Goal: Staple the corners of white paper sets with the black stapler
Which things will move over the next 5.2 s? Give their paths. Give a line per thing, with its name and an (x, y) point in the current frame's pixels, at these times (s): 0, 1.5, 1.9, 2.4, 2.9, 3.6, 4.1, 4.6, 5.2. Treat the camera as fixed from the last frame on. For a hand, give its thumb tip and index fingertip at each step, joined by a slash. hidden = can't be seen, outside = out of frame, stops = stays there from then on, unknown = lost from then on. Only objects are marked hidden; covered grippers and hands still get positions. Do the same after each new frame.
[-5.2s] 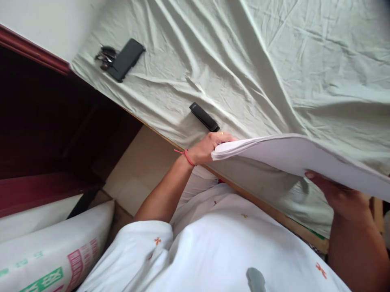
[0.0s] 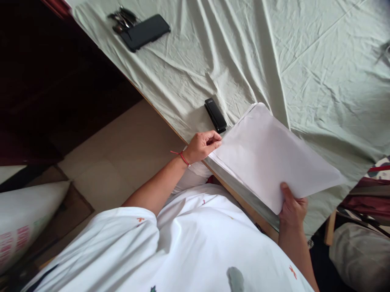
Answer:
stack of white paper sheets: (272, 156) (278, 156) (280, 157) (278, 156) (278, 156) (278, 156) (292, 169) (291, 166) (274, 160)
left hand: (225, 144)/(220, 145) (226, 142)/(219, 145) (227, 142)/(218, 146) (229, 140)/(217, 146) (227, 142)/(220, 145) (226, 151)/(229, 141) (237, 156)/(233, 147) unknown

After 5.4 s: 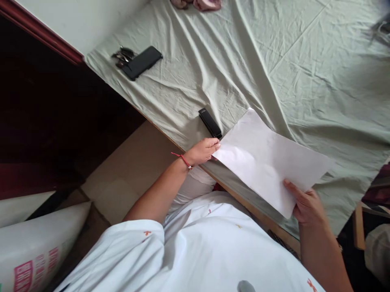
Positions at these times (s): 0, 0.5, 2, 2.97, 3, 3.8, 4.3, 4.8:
stack of white paper sheets: (271, 159) (274, 160) (273, 154) (268, 156) (265, 156) (275, 148) stops
left hand: (227, 147)/(218, 151) (221, 147)/(220, 147) (205, 138)/(218, 126) (218, 145)/(215, 151) (219, 145)/(213, 151) (221, 151)/(217, 151) (221, 147)/(212, 153) (220, 146)/(211, 153)
right hand: (284, 180)/(288, 176) (288, 179)/(292, 176) (279, 175)/(286, 171) (286, 179)/(290, 174) (285, 178)/(289, 174) (290, 175)/(297, 172) stops

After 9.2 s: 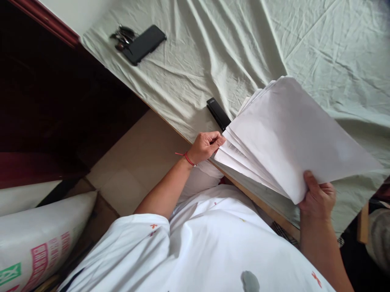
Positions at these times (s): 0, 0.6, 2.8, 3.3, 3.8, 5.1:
stack of white paper sheets: (294, 140) (291, 141) (296, 166) (304, 152) (300, 151) (286, 142)
left hand: (228, 141)/(217, 148) (227, 139)/(216, 146) (238, 152)/(235, 154) (242, 150)/(238, 148) unknown

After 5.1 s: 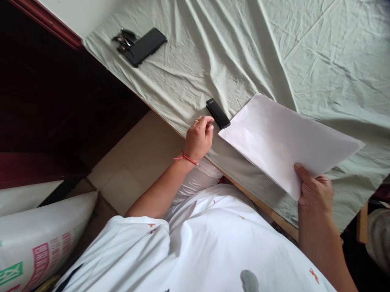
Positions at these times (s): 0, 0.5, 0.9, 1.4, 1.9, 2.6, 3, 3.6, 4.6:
stack of white paper sheets: (285, 142) (282, 145) (283, 146) (283, 146) (290, 155) (282, 145) (289, 141) (294, 137) (295, 137)
left hand: (211, 127)/(216, 121) (213, 128)/(225, 117) (212, 128)/(226, 119) (211, 129)/(226, 118) (208, 130)/(217, 129) (231, 143)/(225, 146) (231, 146)/(226, 144) (232, 143)/(220, 148) (232, 141)/(217, 149)
right hand: (295, 164)/(302, 161) (287, 168)/(292, 167) (287, 168)/(293, 168) (290, 169)/(295, 168) (308, 183)/(317, 179) (302, 171)/(304, 167) (305, 170)/(308, 167) (308, 170)/(312, 167) (309, 169)/(312, 167)

